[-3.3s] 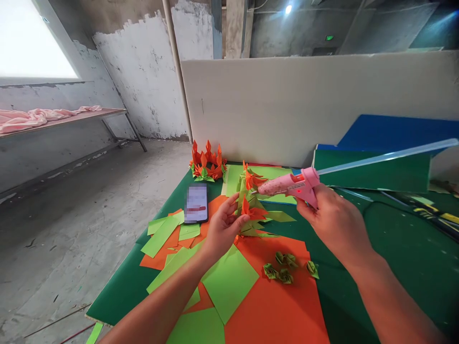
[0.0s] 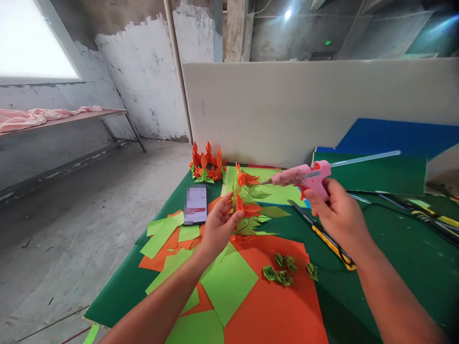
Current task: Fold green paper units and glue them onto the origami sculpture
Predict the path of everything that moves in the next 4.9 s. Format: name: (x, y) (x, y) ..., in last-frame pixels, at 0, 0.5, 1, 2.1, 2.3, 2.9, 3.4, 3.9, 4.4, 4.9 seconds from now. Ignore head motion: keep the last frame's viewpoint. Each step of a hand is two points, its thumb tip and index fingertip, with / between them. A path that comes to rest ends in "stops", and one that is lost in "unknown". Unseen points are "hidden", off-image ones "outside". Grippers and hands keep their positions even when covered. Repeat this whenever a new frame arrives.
pink hot glue gun: (307, 177) (302, 181) (287, 186) (293, 213) stops
green origami crown with orange flowers: (247, 202) (248, 203) (247, 202) (245, 201) (245, 201) (246, 202) (253, 209) (255, 212) (251, 214) (249, 217)
small green paper rose: (280, 260) (280, 260) (280, 260) (280, 260) (280, 260) (281, 260) (263, 208) (261, 211) (258, 220) (256, 223)
left hand: (244, 211)/(236, 191) (244, 211)/(236, 192) (243, 211)/(235, 192) (240, 208)/(231, 191) (241, 208)/(232, 191) (241, 209)/(233, 191) (257, 228)/(256, 205) (259, 233)/(258, 207) (253, 220)/(252, 214) (251, 219)/(248, 218)
right hand: (299, 196)/(310, 194) (306, 190)/(303, 202) (291, 198)/(298, 200) (295, 218)/(299, 222) (296, 243)/(293, 247) (288, 251)/(283, 261) (273, 210)/(272, 211) (271, 210)/(272, 215) (264, 216)/(268, 222) (262, 219)/(268, 225)

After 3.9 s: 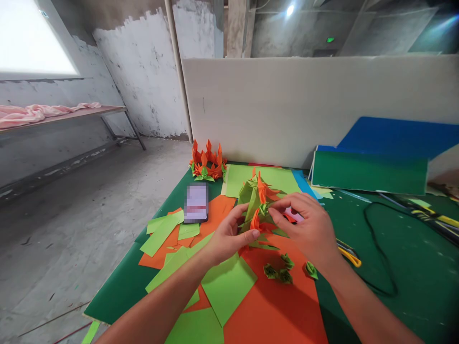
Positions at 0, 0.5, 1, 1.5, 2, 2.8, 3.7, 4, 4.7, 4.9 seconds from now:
green origami crown with orange flowers: (256, 210) (252, 213) (251, 216) (251, 216) (251, 215) (250, 215) (246, 213) (247, 209) (258, 201) (255, 198)
small green paper rose: (263, 209) (260, 219) (258, 222) (259, 222) (258, 223) (258, 224) (253, 209) (250, 202) hidden hidden
left hand: (260, 232)/(259, 205) (254, 218)/(253, 212) (253, 217)/(249, 217) (253, 217)/(248, 218) (254, 218)/(249, 218) (253, 217)/(248, 218) (245, 209)/(242, 207) (238, 205)/(236, 199) (255, 234)/(245, 199) (251, 226)/(240, 197)
right hand: (273, 209)/(274, 213) (266, 214)/(270, 220) (264, 217)/(269, 224) (263, 217)/(269, 224) (262, 217)/(270, 225) (263, 218)/(270, 226) (265, 210)/(270, 213) (276, 204)/(277, 204) (282, 196)/(280, 191) (292, 193)/(291, 182)

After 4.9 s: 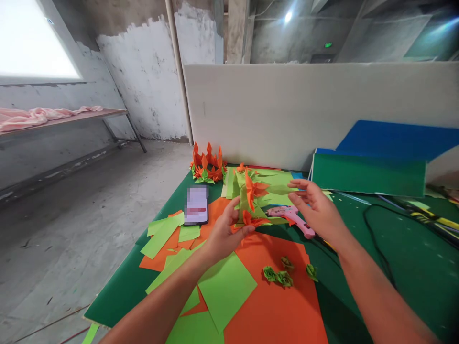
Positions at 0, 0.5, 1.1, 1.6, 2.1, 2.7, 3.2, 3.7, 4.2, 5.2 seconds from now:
pink hot glue gun: (292, 215) (294, 215) (320, 173) (291, 183) (287, 184) (290, 182) (288, 183) (306, 176) (294, 210) (289, 220)
green origami crown with orange flowers: (255, 200) (243, 202) (241, 201) (247, 202) (247, 204) (247, 204) (247, 203) (242, 202) (239, 201) (245, 203)
left hand: (251, 228)/(240, 199) (245, 213)/(232, 188) (242, 212)/(229, 190) (247, 215)/(242, 198) (249, 216)/(242, 199) (248, 216)/(241, 198) (247, 215)/(241, 196) (242, 209)/(237, 197) (239, 207)/(234, 194) (245, 216)/(241, 200)
right hand: (291, 195)/(290, 184) (297, 227)/(298, 225) (323, 190)/(326, 186) (286, 200)/(301, 188) (294, 196)/(298, 188) (294, 196)/(300, 187) (296, 196)/(300, 185) (311, 186)/(310, 195) (294, 209)/(294, 217) (281, 281)/(269, 282)

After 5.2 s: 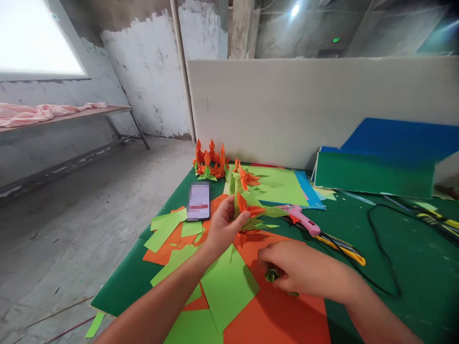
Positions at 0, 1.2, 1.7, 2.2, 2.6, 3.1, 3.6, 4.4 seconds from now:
green origami crown with orange flowers: (248, 200) (255, 212) (253, 214) stops
small green paper rose: (272, 275) (263, 212) (260, 213) (259, 220) stops
left hand: (249, 213)/(244, 197) (263, 233)/(258, 212) (261, 229)/(253, 211) (255, 219)/(249, 213) (255, 219)/(247, 213) (255, 218)/(246, 214) (259, 225)/(246, 214) (262, 227)/(248, 216)
right hand: (283, 277)/(271, 277) (269, 215)/(269, 209) (272, 214)/(267, 211) (269, 216)/(264, 216) (267, 215)/(262, 216) (264, 217)/(260, 217) stops

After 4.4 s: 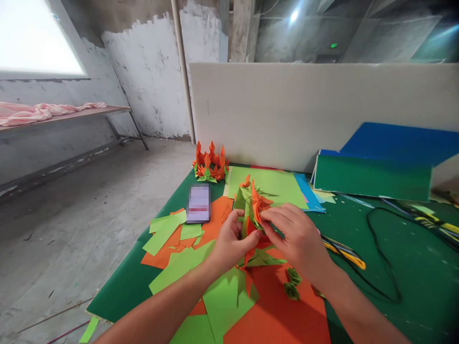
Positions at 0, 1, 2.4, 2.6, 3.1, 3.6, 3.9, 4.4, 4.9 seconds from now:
small green paper rose: (259, 224) (259, 224) (264, 219) (265, 217) (259, 220) (258, 225) (258, 225) (258, 220) (252, 199)
left hand: (264, 231)/(249, 219) (261, 229)/(249, 219) (261, 223)/(249, 215) (263, 225)/(252, 215) (261, 223)/(256, 219) (261, 222)/(250, 223) (261, 222)/(249, 221) (258, 219)/(252, 217) (245, 207)/(250, 201)
right hand: (264, 221)/(260, 220) (264, 222)/(259, 222) (275, 217)/(271, 219) (277, 215)/(274, 219) (269, 220)/(266, 220) (267, 220)/(264, 222) (268, 219)/(263, 220) (268, 219)/(263, 219) (273, 230)/(269, 211)

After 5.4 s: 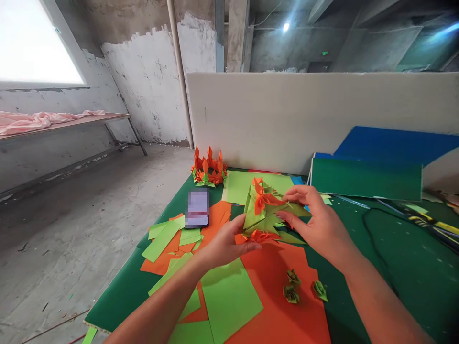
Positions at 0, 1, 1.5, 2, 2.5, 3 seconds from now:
pink hot glue gun: hidden (300, 198) (302, 181) (292, 186) stops
green origami crown with orange flowers: (264, 212) (244, 209) (252, 214) stops
left hand: (263, 250)/(263, 223) (247, 219)/(245, 209) (251, 225)/(247, 208) stops
right hand: (281, 210)/(287, 195) (307, 208)/(307, 205) (301, 204)/(308, 192) (297, 200)/(300, 192) (298, 200)/(305, 191) (302, 198)/(300, 188)

